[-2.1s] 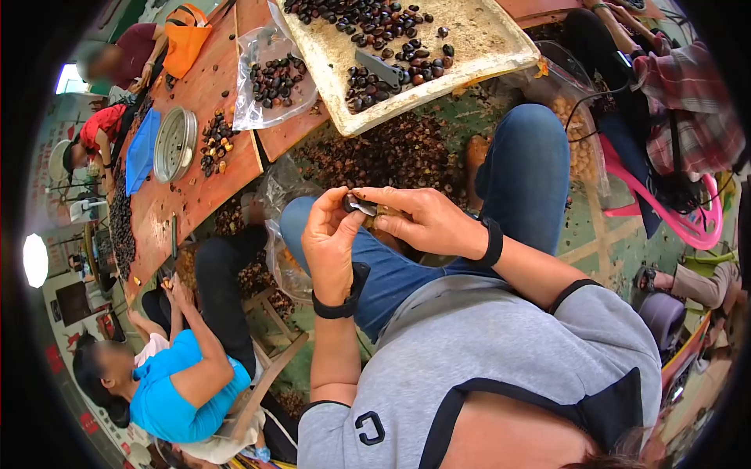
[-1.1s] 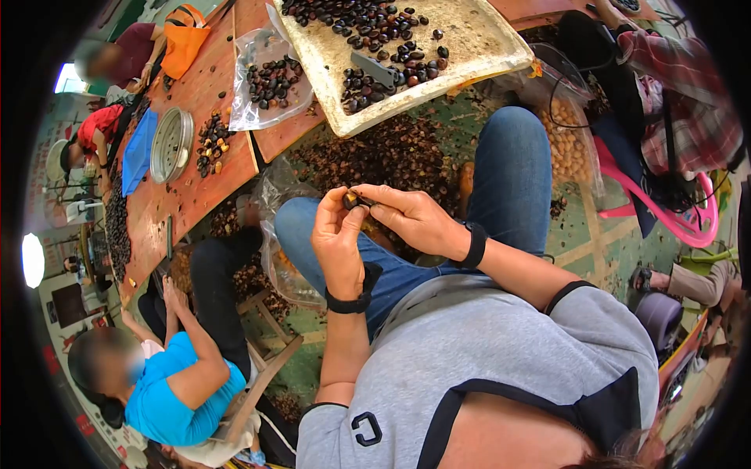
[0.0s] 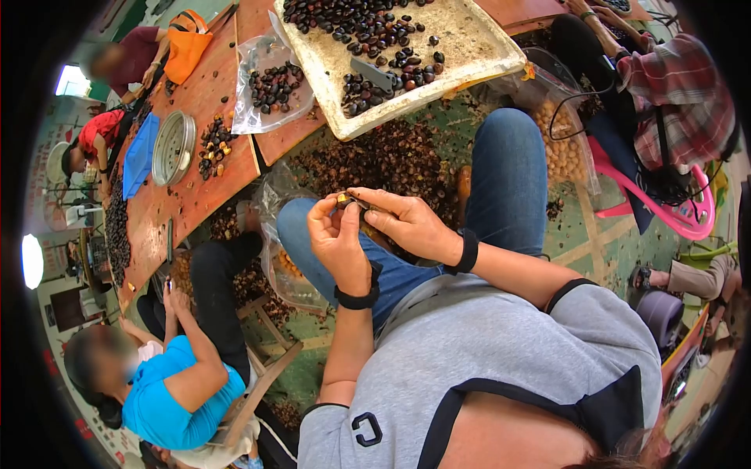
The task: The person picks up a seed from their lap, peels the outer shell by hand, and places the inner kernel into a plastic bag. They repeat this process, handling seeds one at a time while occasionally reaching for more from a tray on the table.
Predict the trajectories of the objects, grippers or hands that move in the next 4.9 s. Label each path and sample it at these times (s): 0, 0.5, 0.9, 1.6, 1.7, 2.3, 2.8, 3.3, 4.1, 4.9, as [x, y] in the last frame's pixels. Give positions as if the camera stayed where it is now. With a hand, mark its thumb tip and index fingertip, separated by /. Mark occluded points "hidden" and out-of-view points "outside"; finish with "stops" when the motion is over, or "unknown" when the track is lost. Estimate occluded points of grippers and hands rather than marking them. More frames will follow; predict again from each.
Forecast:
left hand: [351, 206]/[334, 199] [343, 207]/[333, 193] [338, 209]/[331, 192] [341, 213]/[332, 196] [337, 212]/[329, 196] [332, 212]/[320, 197] [344, 210]/[336, 194] [350, 205]/[340, 188] [348, 203]/[340, 189] [339, 205]/[331, 193]

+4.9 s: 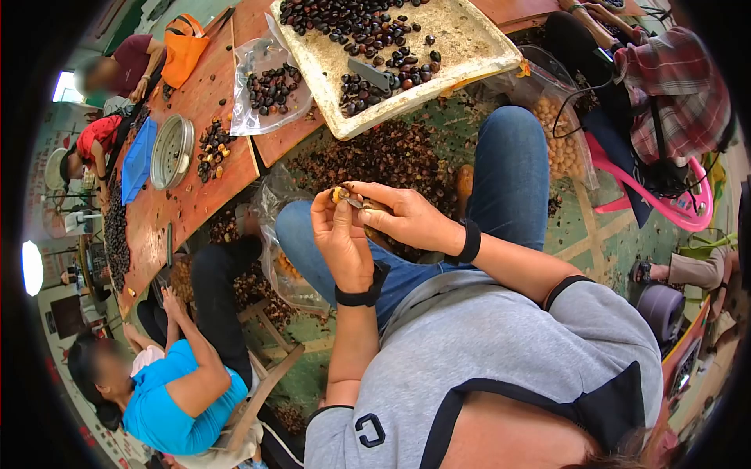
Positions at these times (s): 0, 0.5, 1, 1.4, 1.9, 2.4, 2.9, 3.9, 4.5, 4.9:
dark-shelled seed with yellow kernel: [340, 195] [339, 195] [344, 196] [344, 195] [341, 196] [339, 198] [340, 198] [349, 205] stops
small wooden-handled peeling knife: [366, 205] [368, 206] [368, 202] [366, 195] [371, 180] [365, 206] [362, 206] [371, 210] stops
left hand: [340, 203]/[332, 191] [340, 203]/[329, 188] [347, 202]/[335, 189] [341, 201]/[334, 184] [341, 202]/[333, 184] [345, 203]/[336, 186] [343, 203]/[336, 186] [344, 211]/[348, 194] [350, 210]/[343, 192] [353, 213]/[346, 195]
right hand: [364, 213]/[352, 184] [365, 216]/[353, 190] [368, 210]/[357, 185] [371, 202]/[358, 188] [377, 187]/[364, 164] [371, 219]/[352, 186] [363, 215]/[347, 187] [375, 222]/[355, 191] [374, 221]/[359, 192] [379, 225]/[360, 195]

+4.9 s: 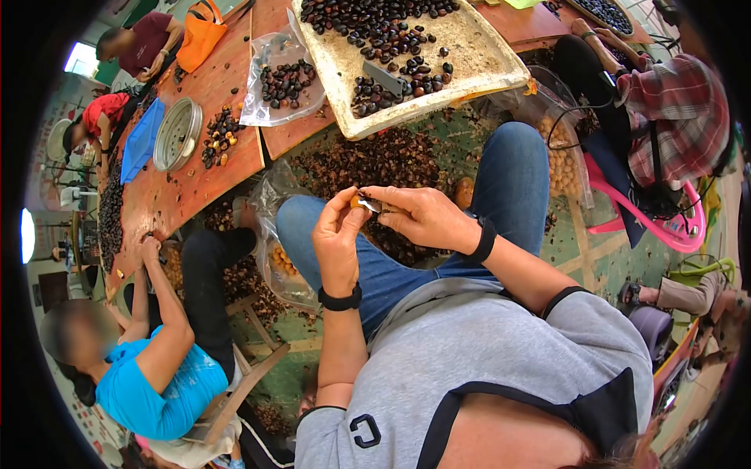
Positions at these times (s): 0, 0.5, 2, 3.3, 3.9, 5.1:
right hand: [384, 221]/[369, 190] [382, 219]/[369, 188] [385, 220]/[371, 186] [382, 224]/[366, 191] [380, 220]/[370, 184] [392, 206]/[373, 192]

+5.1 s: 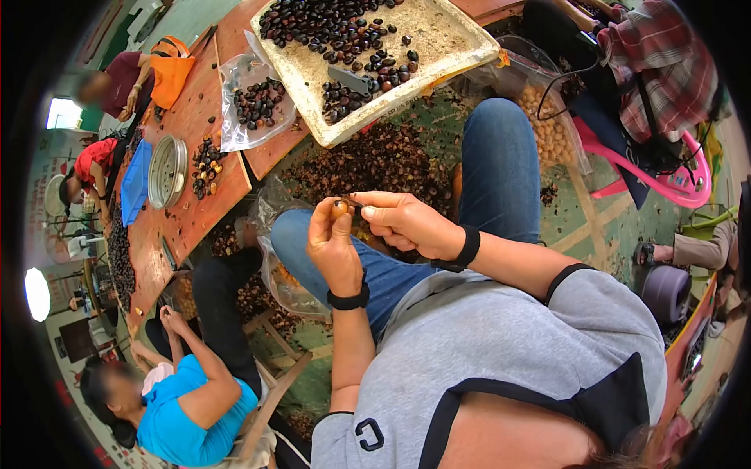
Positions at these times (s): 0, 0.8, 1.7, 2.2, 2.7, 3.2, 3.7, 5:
dark-shelled seed with yellow kernel: [341, 206] [335, 204] [338, 204] [359, 207] [334, 207] [340, 208] [338, 207] [344, 201]
small wooden-handled peeling knife: [360, 208] [360, 209] [360, 206] [364, 182] [360, 213] [357, 203] [359, 214] [367, 201]
left hand: [345, 214]/[334, 201] [338, 208]/[328, 194] [336, 208]/[333, 192] [361, 212]/[354, 197] [327, 214]/[329, 195] [330, 213]/[328, 194] [327, 214]/[332, 196] [331, 205]/[338, 191]
right hand: [367, 212]/[349, 200] [361, 222]/[347, 197] [362, 217]/[345, 192] [360, 187]/[351, 168] [363, 225]/[347, 200] [358, 209]/[343, 184] [363, 229]/[343, 195] [369, 212]/[350, 190]

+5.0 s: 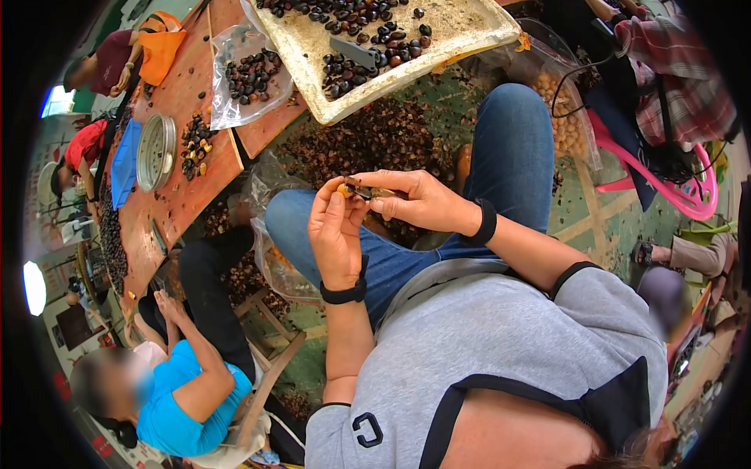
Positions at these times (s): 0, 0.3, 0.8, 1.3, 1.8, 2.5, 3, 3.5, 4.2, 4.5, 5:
small wooden-handled peeling knife: [373, 192] [377, 182] [375, 193] [373, 198] [373, 195] [389, 184] [376, 195] [377, 196] [376, 198] [377, 197] [371, 201]
left hand: [331, 194]/[339, 178] [333, 191]/[338, 175] [340, 193]/[339, 175] [348, 193]/[334, 176] [355, 193]/[339, 181] [348, 192]/[330, 175] [351, 193]/[334, 175] [355, 194]/[341, 178] [353, 196]/[337, 178] [354, 195]/[341, 178] [331, 193]/[327, 172]
right hand: [375, 205]/[353, 179] [375, 191]/[358, 167] [379, 207]/[359, 174] [376, 207]/[362, 170] [375, 209]/[357, 178] [387, 190]/[395, 183] [379, 209]/[366, 183] [379, 209]/[359, 184] [379, 209]/[357, 178] [378, 207]/[357, 181] [375, 212]/[357, 178]

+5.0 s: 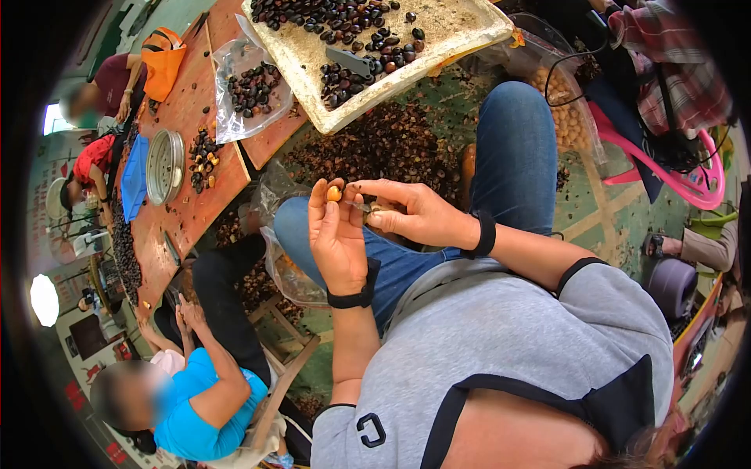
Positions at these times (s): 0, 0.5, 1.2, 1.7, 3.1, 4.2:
dark-shelled seed with yellow kernel: [334, 193] [348, 194] [354, 197] [343, 194] [358, 189] [352, 193]
small wooden-handled peeling knife: [370, 209] [374, 205] [376, 199] [389, 166] [391, 162] [373, 193]
left hand: [331, 202]/[327, 182] [355, 201]/[341, 181] [354, 203]/[344, 186] [341, 204]/[336, 186] [349, 199]/[347, 180] [362, 198]/[341, 183]
right hand: [374, 219]/[355, 187] [376, 217]/[357, 184] [373, 205]/[358, 179] [391, 166]/[374, 147] [391, 164]/[375, 147] [376, 200]/[359, 179]

